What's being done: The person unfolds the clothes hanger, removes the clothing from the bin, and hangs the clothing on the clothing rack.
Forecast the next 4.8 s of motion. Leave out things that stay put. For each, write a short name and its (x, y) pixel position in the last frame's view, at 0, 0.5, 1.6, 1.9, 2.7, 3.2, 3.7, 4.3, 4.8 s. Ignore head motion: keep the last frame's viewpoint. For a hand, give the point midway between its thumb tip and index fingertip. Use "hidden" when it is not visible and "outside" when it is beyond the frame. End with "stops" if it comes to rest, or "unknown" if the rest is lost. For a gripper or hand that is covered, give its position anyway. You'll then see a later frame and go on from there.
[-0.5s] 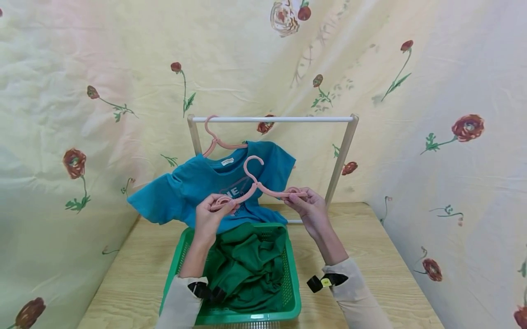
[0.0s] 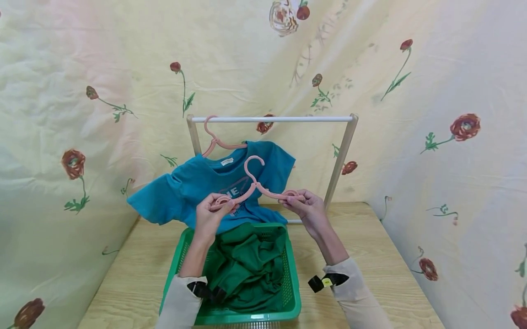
right hand: (299, 196) (295, 202) (297, 197) (297, 195) (310, 189) (312, 194) (316, 195) stops

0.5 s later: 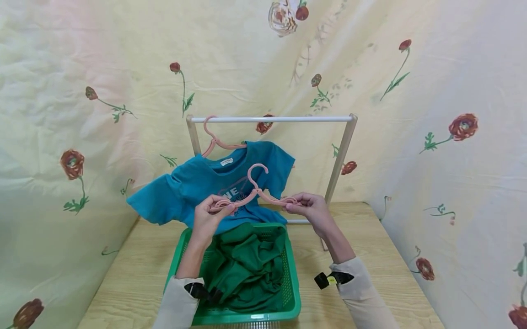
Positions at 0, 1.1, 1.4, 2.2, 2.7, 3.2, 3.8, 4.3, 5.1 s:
pink folding clothes hanger: (258, 190) (259, 192) (259, 190) (258, 189) (257, 189) (255, 187) (257, 186) (258, 186) (252, 180)
right hand: (295, 202) (297, 197) (296, 195) (310, 189) (311, 194) (315, 195) stops

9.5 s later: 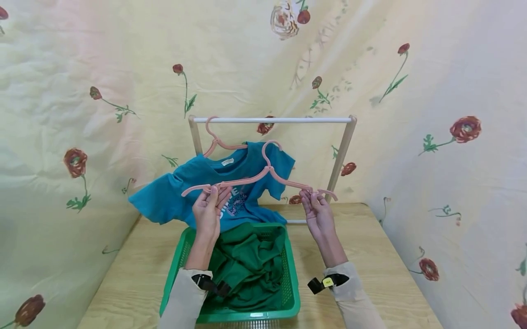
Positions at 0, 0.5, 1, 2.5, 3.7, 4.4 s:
pink folding clothes hanger: (269, 169) (269, 170) (266, 172) (282, 182) (299, 188) (306, 195)
left hand: (224, 187) (223, 187) (221, 187) (238, 191) (262, 225) (264, 232)
right hand: (321, 192) (320, 194) (313, 195) (288, 182) (305, 186) (312, 193)

